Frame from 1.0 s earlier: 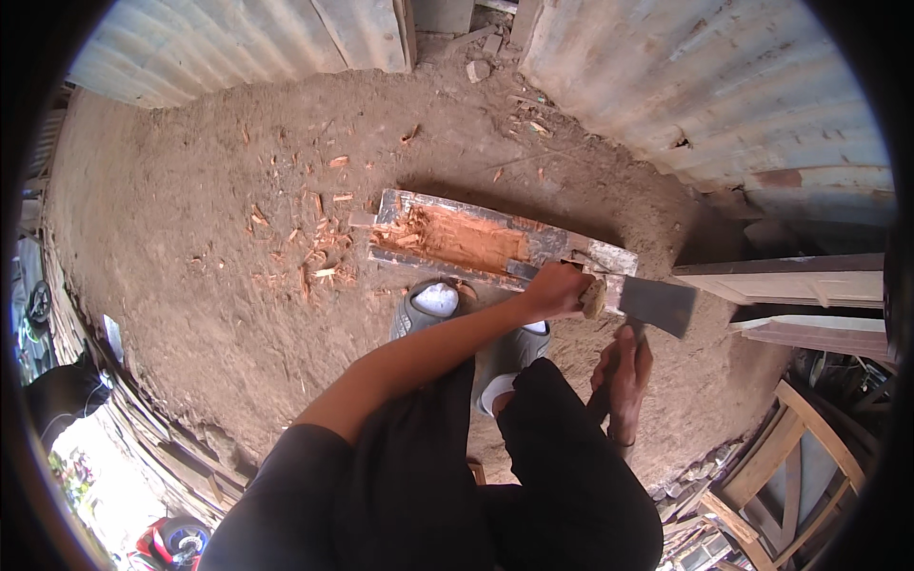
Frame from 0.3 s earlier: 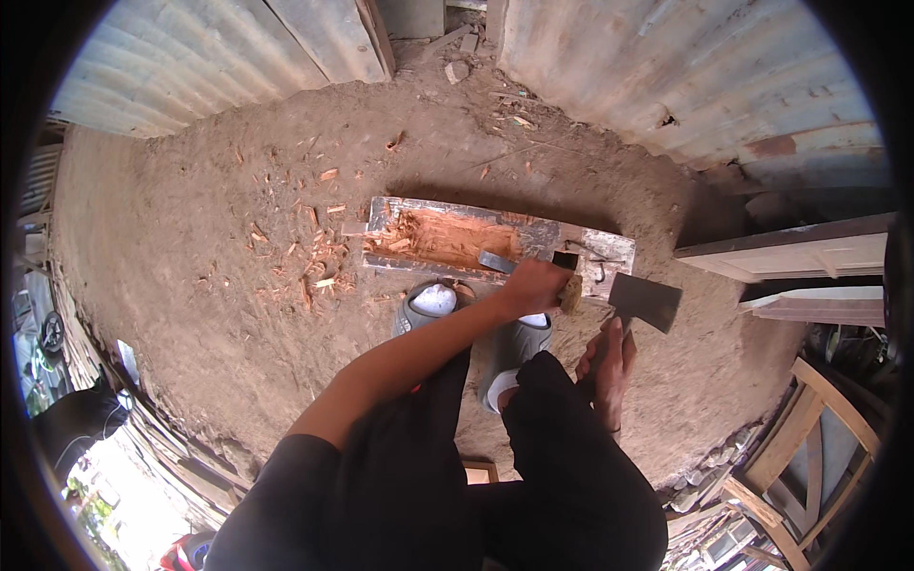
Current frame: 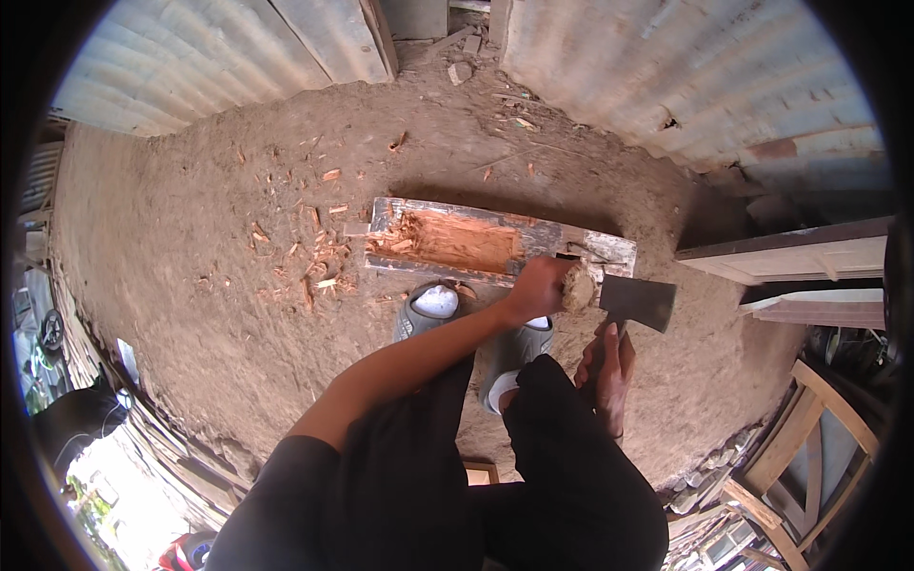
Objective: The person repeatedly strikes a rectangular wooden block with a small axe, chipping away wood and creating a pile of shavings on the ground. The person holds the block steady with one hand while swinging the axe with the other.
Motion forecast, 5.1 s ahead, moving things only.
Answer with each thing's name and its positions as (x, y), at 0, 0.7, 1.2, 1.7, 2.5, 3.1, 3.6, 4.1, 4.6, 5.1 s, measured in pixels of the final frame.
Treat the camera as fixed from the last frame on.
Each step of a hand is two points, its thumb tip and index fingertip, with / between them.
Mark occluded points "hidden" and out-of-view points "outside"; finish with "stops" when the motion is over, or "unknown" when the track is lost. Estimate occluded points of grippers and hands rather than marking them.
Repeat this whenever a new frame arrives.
small axe: (633, 307) (665, 301) (620, 291) (650, 300) (627, 305) (615, 253) (590, 275) (606, 293) (651, 363) (647, 367)
chisel with wooden handle: (550, 284) (556, 280) (545, 273) (547, 275) (526, 281) (476, 242) (435, 239) (468, 263) (548, 320) (544, 301)
left hand: (578, 297)/(577, 278) (584, 294)/(580, 277) (572, 287)/(577, 270) (574, 288)/(571, 272) (557, 299)/(554, 286) (523, 246)/(508, 226) (473, 239)/(473, 208) (522, 269)/(509, 245) (562, 339)/(577, 317) (564, 318)/(568, 294)
right hand: (618, 323)/(599, 334) (643, 318)/(621, 325) (614, 314)/(602, 324) (612, 310)/(601, 321) (605, 323)/(594, 334) (603, 269)/(616, 258) (587, 289)/(603, 275) (588, 308)/(600, 303) (618, 376)/(612, 377) (625, 381)/(610, 386)

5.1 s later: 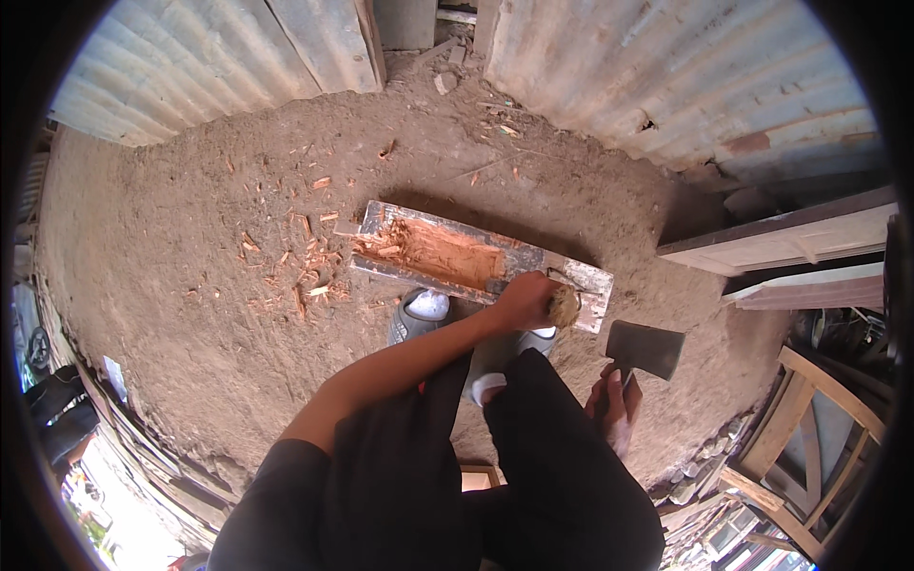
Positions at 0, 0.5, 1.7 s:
small axe: (640, 354) (605, 324) (641, 337)
right hand: (620, 368)/(605, 376) (593, 338)/(578, 349) (603, 339)/(587, 355)

